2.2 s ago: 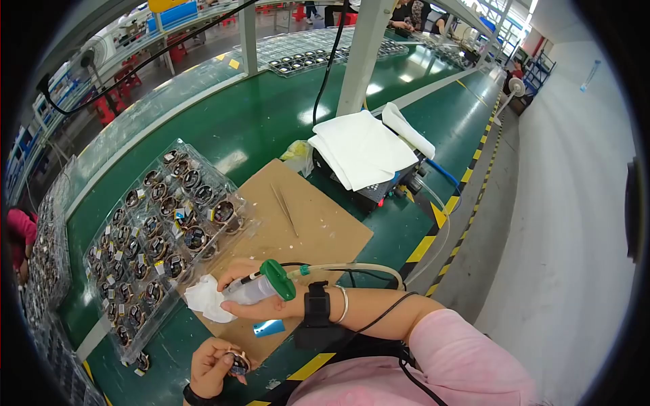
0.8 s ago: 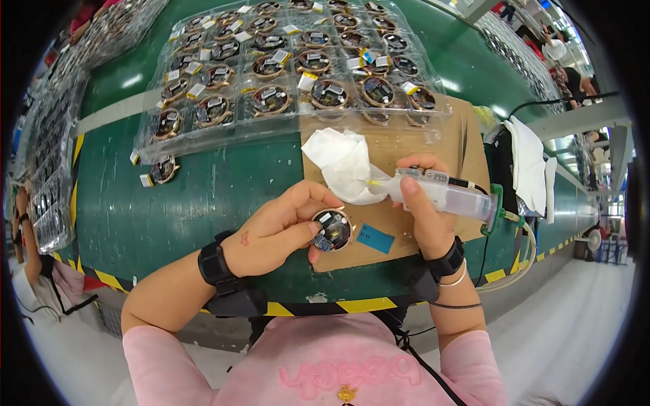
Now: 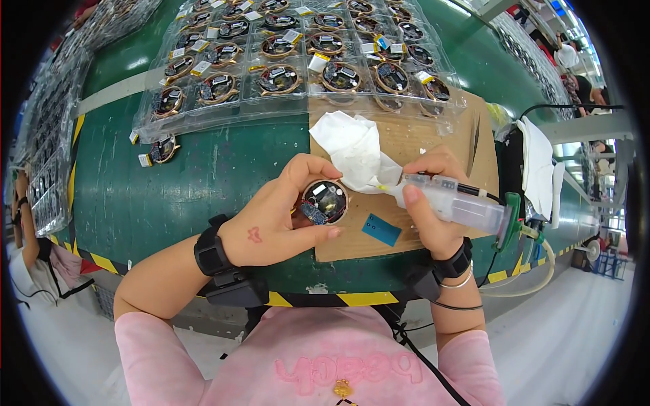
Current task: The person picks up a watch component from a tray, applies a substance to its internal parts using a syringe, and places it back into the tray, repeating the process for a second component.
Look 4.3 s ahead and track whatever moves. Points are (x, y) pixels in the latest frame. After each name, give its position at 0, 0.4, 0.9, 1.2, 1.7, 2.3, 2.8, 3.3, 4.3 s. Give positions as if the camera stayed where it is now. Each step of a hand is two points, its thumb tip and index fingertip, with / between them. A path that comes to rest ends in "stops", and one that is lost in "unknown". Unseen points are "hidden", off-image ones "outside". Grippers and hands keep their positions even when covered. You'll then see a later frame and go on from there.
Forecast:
clear glue syringe with green cap: (452, 204) (450, 223) (410, 260) (404, 262) (401, 271) (401, 272) (405, 270) (416, 260) (425, 253)
round rose-gold watch case: (324, 202) (330, 212) (333, 218) (333, 218) (332, 218) (331, 218) (329, 218) (331, 223) (329, 226)
left hand: (339, 228)/(339, 172) (340, 242)/(340, 191) (345, 249)/(339, 200) (341, 248)/(335, 198) (337, 248)/(335, 197) (335, 249)/(332, 198) (330, 251)/(332, 197) (336, 260)/(340, 199) (331, 265)/(342, 201)
right hand: (402, 190)/(410, 170) (414, 211)/(424, 181) (353, 263)/(374, 219) (350, 252)/(364, 222) (348, 254)/(359, 231) (351, 254)/(360, 232) (351, 258)/(365, 229) (364, 256)/(381, 221) (371, 268)/(396, 218)

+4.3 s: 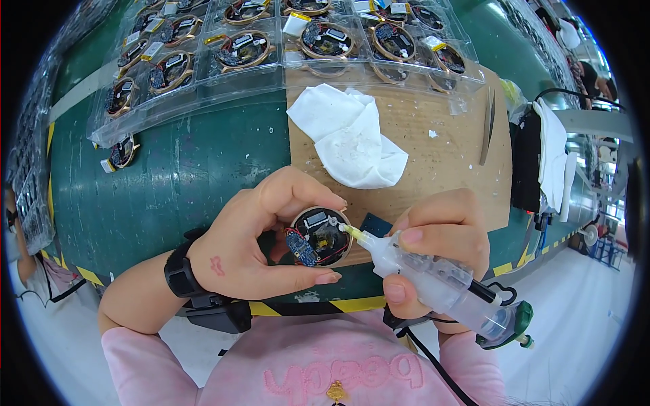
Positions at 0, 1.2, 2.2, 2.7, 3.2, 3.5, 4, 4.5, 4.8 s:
clear glue syringe with green cap: (439, 284) (443, 288) (459, 243) (448, 240) (449, 245) (449, 247) (451, 252) (452, 257) (451, 261)
left hand: (324, 281)/(336, 205) (322, 280)/(344, 212) (322, 270)/(343, 214) (320, 268)/(347, 225) (321, 265)/(348, 226) (322, 266)/(346, 227) (318, 266)/(348, 224) stops
right hand: (371, 297)/(405, 237) (370, 281)/(403, 244) (396, 250)/(411, 208) (379, 243)/(389, 207) (380, 249)/(391, 210) (381, 270)/(394, 207) (381, 272)/(398, 208) (380, 273)/(403, 213) (380, 275)/(403, 215)

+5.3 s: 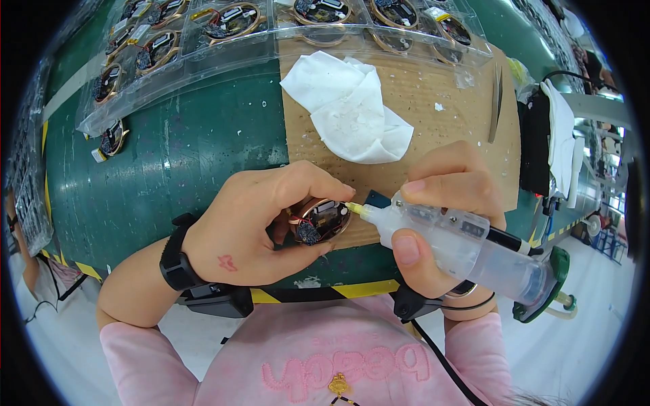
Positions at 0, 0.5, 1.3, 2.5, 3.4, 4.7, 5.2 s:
clear glue syringe with green cap: (461, 254) (448, 267) (439, 278) (432, 282) (446, 172) (413, 168) (406, 165)
round rose-gold watch case: (323, 220) (324, 215) (325, 217) (324, 215) (274, 42) hidden hidden
left hand: (318, 244)/(343, 194) (321, 243)/(338, 188) (330, 245)/(340, 191) (330, 248)/(340, 187) (276, 89)/(285, 13) outside outside
right hand: (382, 260)/(412, 192) (373, 258)/(407, 201) (359, 282)/(392, 214) (360, 266)/(382, 230) (385, 145)/(405, 122) (362, 147)/(380, 117) (361, 149)/(374, 119)

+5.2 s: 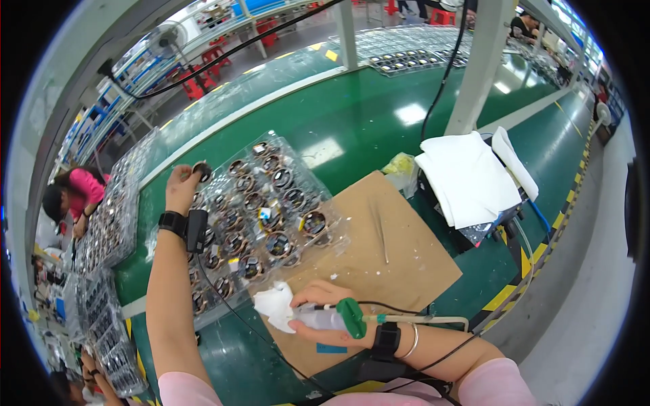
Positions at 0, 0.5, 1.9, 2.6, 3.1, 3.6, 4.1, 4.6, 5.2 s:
clear glue syringe with green cap: (325, 319) (331, 311) (349, 303) (354, 298) (325, 311) (340, 293) (341, 310) (349, 312) (332, 348)
round rose-gold watch case: (201, 172) (257, 322) (275, 345) (261, 348) (262, 346) (263, 344) (264, 343) (260, 341) (295, 348)
left hand: (196, 175)/(192, 172) (259, 313)/(256, 292) (277, 340)/(283, 333) (284, 349)/(273, 339) (287, 328)/(283, 326) (284, 328)/(280, 324) (270, 357)/(252, 329) (277, 357)/(258, 324) (308, 360)/(293, 330)
right hand: (294, 324)/(295, 307) (301, 317)/(299, 301) (321, 312)/(324, 293) (315, 313)/(317, 297) (294, 321)/(298, 305) (297, 307)/(304, 294) (301, 317)/(303, 302) (307, 322)/(307, 305) (308, 356)/(303, 334)

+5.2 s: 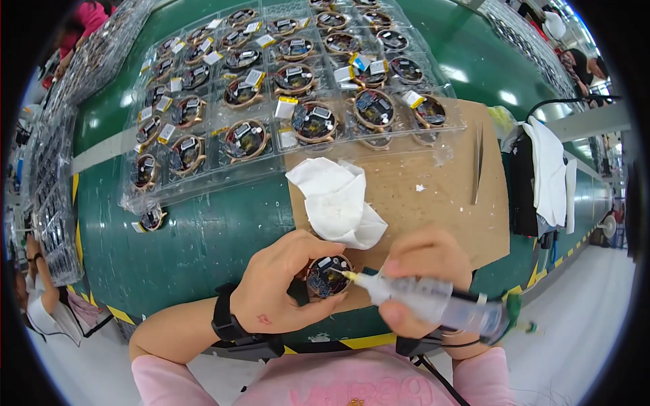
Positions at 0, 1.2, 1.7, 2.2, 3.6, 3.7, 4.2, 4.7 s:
clear glue syringe with green cap: (435, 302) (394, 337) (394, 336) (394, 335) (411, 328) (414, 329) (419, 327) (421, 323)
round rose-gold watch case: (329, 276) (328, 278) (328, 278) (328, 278) (326, 292) stops
left hand: (336, 295)/(341, 248) (332, 299)/(337, 252) (333, 300)/(337, 252) (332, 299)/(337, 253) (333, 323)/(340, 264) (334, 324)/(341, 265) (332, 323)/(340, 267) (331, 317)/(344, 264)
right hand: (376, 302)/(389, 268) (344, 324)/(351, 304) (344, 326)/(351, 305) (348, 318)/(357, 308) (359, 338)/(377, 303) (361, 337)/(381, 304) (368, 328)/(386, 300) (364, 331)/(387, 294)

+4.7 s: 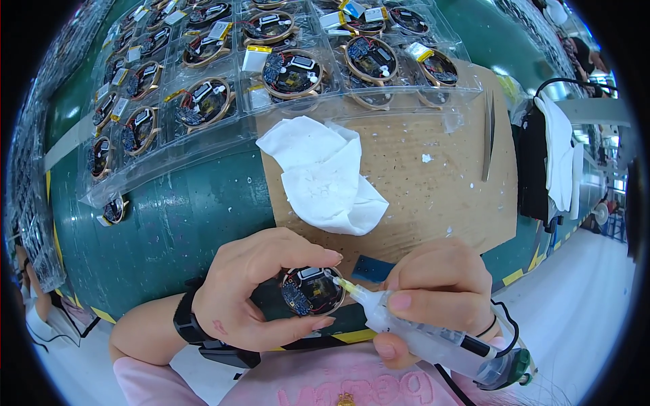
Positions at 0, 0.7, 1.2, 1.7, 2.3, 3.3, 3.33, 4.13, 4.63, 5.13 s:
clear glue syringe with green cap: (435, 335) (433, 339) (432, 342) (436, 344) (456, 294) (448, 288) (447, 289) (450, 295) (446, 300) (434, 311)
round rose-gold watch case: (313, 288) (312, 289) (310, 291) (309, 288) (316, 285) (316, 288) (316, 288) (317, 286) (319, 280) (319, 276)
left hand: (322, 317)/(336, 256) (318, 314)/(336, 261) (317, 316)/(334, 264) (315, 314)/(331, 260) (326, 300)/(342, 259) (324, 297)/(347, 264) (324, 297)/(346, 264) (320, 295)/(345, 263) (318, 292)/(341, 255) (322, 290)/(334, 250)
right hand: (363, 339)/(394, 301) (368, 325)/(391, 306) (359, 337)/(383, 306) (371, 326)/(388, 308) (373, 320)/(384, 270) (367, 298)/(378, 262) (368, 301)/(379, 262) (370, 310)/(387, 261) (370, 320)/(393, 256) (366, 318)/(392, 260)

